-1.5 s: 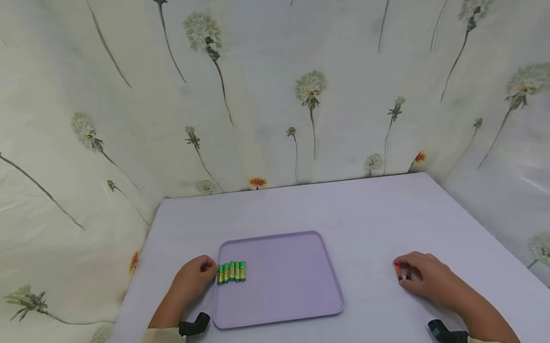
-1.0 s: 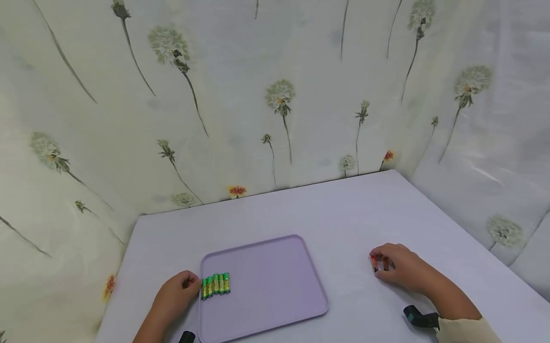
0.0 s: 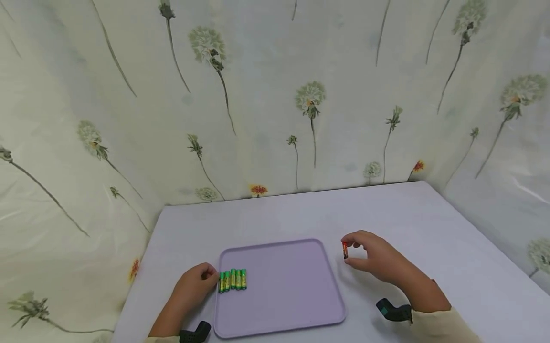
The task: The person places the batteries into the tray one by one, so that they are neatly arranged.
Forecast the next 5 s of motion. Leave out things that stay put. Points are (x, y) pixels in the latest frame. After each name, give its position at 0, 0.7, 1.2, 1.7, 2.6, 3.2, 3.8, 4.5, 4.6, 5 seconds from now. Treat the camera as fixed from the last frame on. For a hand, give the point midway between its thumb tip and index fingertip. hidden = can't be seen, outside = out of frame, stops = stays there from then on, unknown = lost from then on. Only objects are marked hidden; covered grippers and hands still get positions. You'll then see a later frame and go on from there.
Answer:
red and black battery: (345, 250) (296, 252) (280, 257) (267, 263) (254, 274) (249, 277) stops
right hand: (352, 248) (306, 250) (289, 255) (278, 262) (265, 274) (259, 276) (256, 275) (276, 262) (282, 258) (315, 245)

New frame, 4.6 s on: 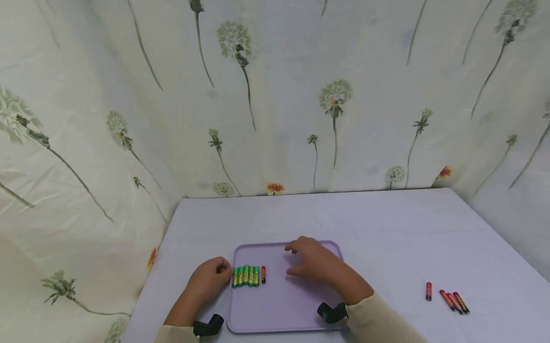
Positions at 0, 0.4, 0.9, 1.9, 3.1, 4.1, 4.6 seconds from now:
red and black battery: (429, 291) (429, 291) (429, 291) (429, 291) (428, 289) (406, 271) (389, 263)
right hand: (297, 259) (332, 247) (366, 252) (424, 285) (427, 285) (407, 271) (390, 263)

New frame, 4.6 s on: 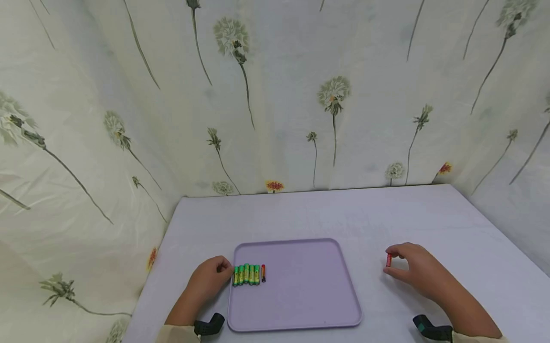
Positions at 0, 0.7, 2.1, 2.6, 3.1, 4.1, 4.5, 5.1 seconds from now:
red and black battery: (389, 260) (360, 249) (297, 248) (283, 257) (275, 265) (265, 271) stops
right hand: (390, 260) (363, 248) (305, 248) (291, 258) (285, 268) (272, 273) stops

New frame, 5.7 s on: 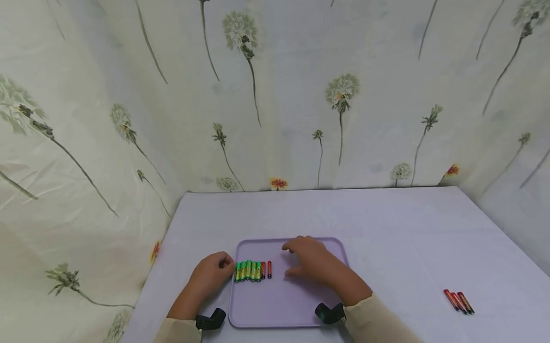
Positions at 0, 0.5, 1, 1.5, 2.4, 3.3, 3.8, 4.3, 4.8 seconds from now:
right hand: (295, 259) (331, 244) (367, 244) (391, 253) (437, 279) (451, 295) (457, 296) (462, 298) (464, 296)

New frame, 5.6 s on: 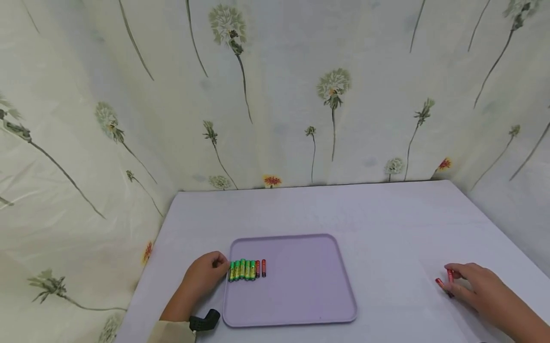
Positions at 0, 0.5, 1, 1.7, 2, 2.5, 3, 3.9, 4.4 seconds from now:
red and black battery: (450, 276) (408, 254) (370, 248) (328, 248) (316, 246) (301, 245) (284, 253) (269, 264) (266, 265)
right hand: (447, 273) (407, 255) (371, 248) (332, 247) (321, 247) (306, 245) (290, 253) (277, 268) (274, 268)

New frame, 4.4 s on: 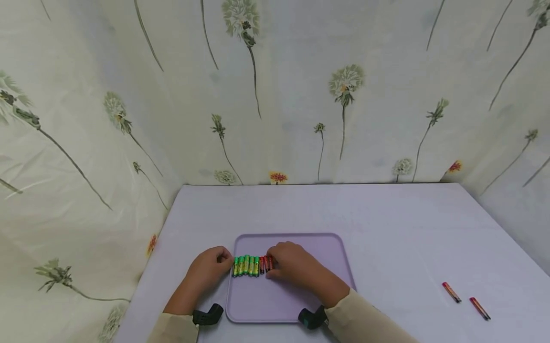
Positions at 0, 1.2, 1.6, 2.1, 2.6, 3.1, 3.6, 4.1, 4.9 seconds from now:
right hand: (279, 266) (276, 264) (281, 260) (296, 250) (322, 240) (349, 241) (381, 247) (418, 256) (444, 283)

